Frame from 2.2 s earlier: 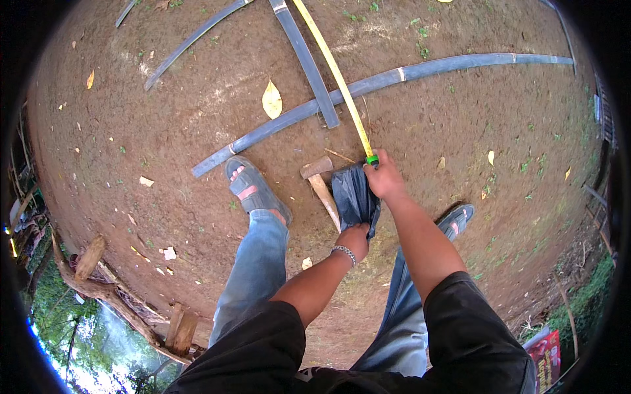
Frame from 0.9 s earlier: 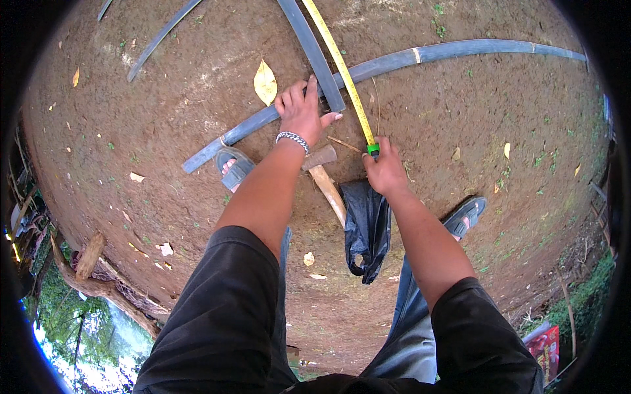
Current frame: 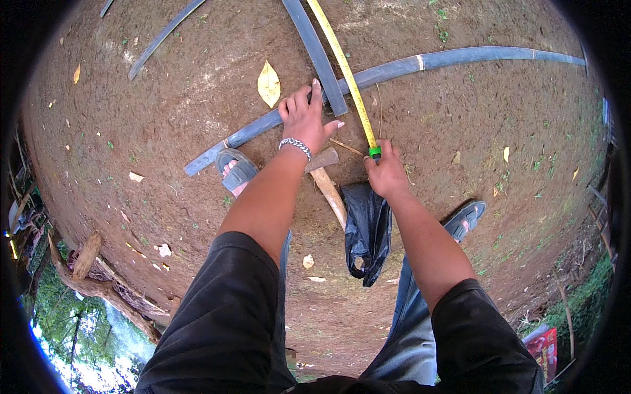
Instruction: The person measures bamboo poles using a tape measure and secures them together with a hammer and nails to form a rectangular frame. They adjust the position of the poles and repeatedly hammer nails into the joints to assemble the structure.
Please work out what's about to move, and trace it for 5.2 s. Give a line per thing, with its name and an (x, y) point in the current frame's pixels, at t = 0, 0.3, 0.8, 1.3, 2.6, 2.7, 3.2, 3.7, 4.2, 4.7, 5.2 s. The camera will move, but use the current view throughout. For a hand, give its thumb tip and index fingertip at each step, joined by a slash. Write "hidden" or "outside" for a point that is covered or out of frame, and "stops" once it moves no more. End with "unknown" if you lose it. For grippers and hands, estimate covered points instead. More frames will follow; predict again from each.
green tape measure with yellow blade: (375, 153) (375, 152) (384, 156) (393, 159) (397, 341) (357, 352) outside outside (239, 381) (237, 335) (271, 232)
left hand: (338, 122)/(316, 83) (322, 110)/(324, 78) (311, 104)/(327, 77) (310, 119)/(323, 80) (140, 261)/(131, 242) (139, 267)/(131, 243) (118, 372)/(126, 367) unknown
right hand: (369, 159)/(379, 143) (369, 159)/(379, 143) (379, 164)/(389, 150) (388, 167)/(397, 146) (382, 351)/(406, 329) (342, 363)/(355, 343) outside outside outside (215, 340)/(307, 318) (245, 238)/(323, 215)

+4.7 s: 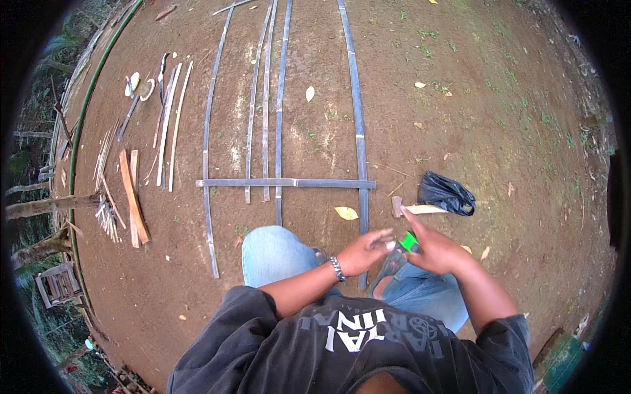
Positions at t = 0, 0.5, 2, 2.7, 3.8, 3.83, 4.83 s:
green tape measure with yellow blade: (409, 242) (391, 221) (381, 279) (379, 277) (379, 203) (378, 201) (372, 202)
left hand: (390, 246)/(393, 236) (348, 191)/(347, 189) (299, 55)/(304, 54) (367, 103)/(373, 106) (313, 199)/(315, 183) (313, 199)/(316, 184) (314, 204)/(321, 187)
right hand: (410, 258)/(408, 208) (389, 234)/(391, 198) (374, 286)/(377, 275) (373, 280)/(376, 272) (372, 204)/(378, 199) (371, 202)/(377, 198) (365, 186)/(369, 184)

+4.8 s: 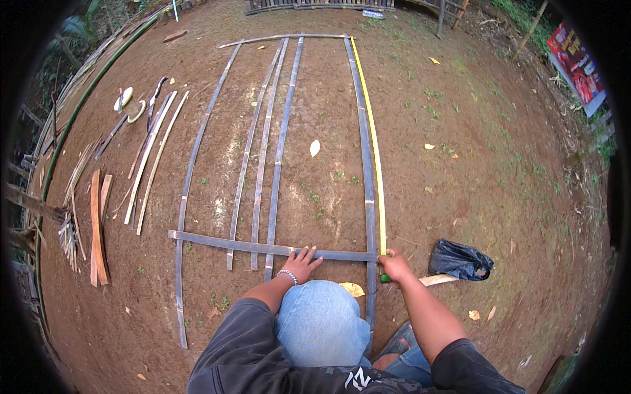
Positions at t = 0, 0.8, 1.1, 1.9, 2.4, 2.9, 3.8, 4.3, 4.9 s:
green tape measure with yellow blade: (385, 276) (378, 288) (376, 289) (375, 288) (386, 287) (364, 288) (173, 274) (164, 263) (163, 279)
left hand: (312, 277)/(321, 258) (330, 268)/(338, 254) (333, 265)/(343, 250) (332, 267)/(338, 249) (276, 360)/(265, 353) outside outside (98, 353)/(102, 353) (100, 329)/(112, 327)
right hand: (377, 258)/(380, 256) (370, 289)/(378, 283) (370, 290)/(379, 285) (371, 289)/(381, 284) (373, 289)/(379, 283) (352, 261)/(360, 256) (164, 246)/(179, 246) (154, 261)/(170, 261) (154, 276)/(170, 276)

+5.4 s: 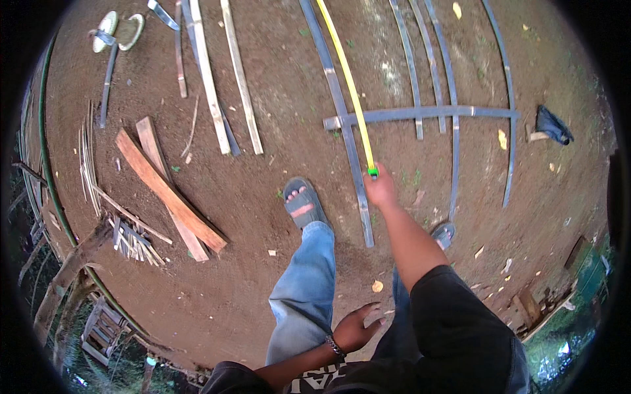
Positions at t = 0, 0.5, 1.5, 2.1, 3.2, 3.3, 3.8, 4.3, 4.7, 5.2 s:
green tape measure with yellow blade: (373, 172) (365, 166) (364, 165) (363, 165) (472, 172) (473, 166) (520, 159) (543, 145) (552, 147) (542, 147)
left hand: (383, 321)/(378, 305) (385, 330)/(380, 315) (385, 330)/(380, 315) (384, 330)/(379, 316) (424, 311)/(413, 296) (455, 318)/(448, 301) (404, 290)/(385, 280) (407, 305)/(387, 301) (434, 306)/(420, 302) (450, 263)/(431, 260)
right hand: (366, 175)/(376, 164) (360, 167)/(369, 158) (358, 167)/(368, 160) (358, 167)/(367, 160) (470, 149)/(462, 139) (473, 142)/(467, 132) (517, 162)/(514, 154) (542, 149)/(541, 142) (552, 150)/(549, 142) (542, 149)/(539, 143)

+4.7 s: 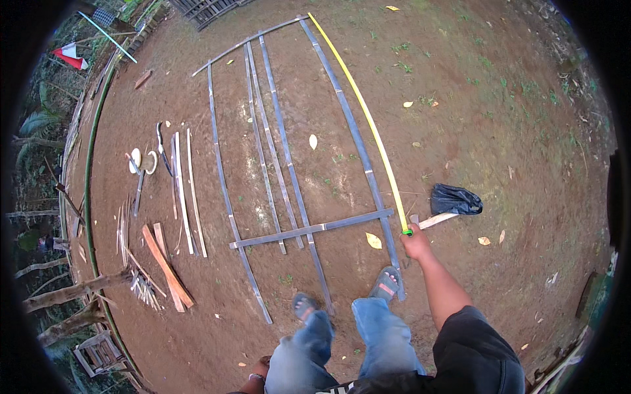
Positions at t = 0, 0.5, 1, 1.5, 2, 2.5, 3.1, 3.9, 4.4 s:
green tape measure with yellow blade: (407, 232) (403, 236) (401, 244) (397, 236) stops
left hand: (275, 361)/(272, 358) (285, 334)/(279, 331) (320, 282)/(312, 276) (374, 221)/(371, 209) (378, 220)/(379, 204) (378, 218)/(379, 206) (377, 215)/(378, 204) stops

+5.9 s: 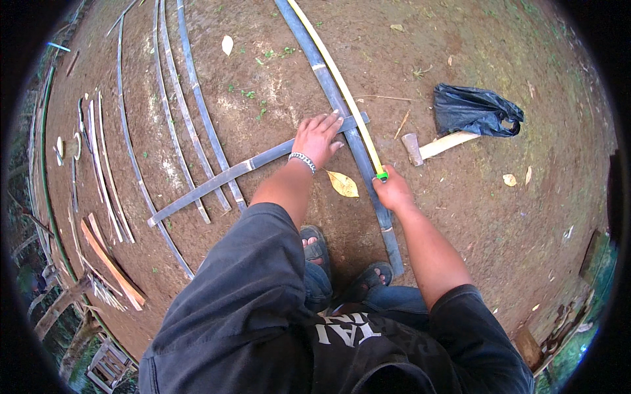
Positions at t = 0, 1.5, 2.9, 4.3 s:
green tape measure with yellow blade: (382, 176) (386, 167) (382, 137) (465, 183)
left hand: (339, 144)/(340, 120) (348, 162)/(343, 125) (349, 167)/(344, 124) (357, 169)/(348, 138)
right hand: (376, 180)/(383, 170) (377, 171)/(386, 157) (369, 139)/(374, 130) (460, 193)/(463, 180)

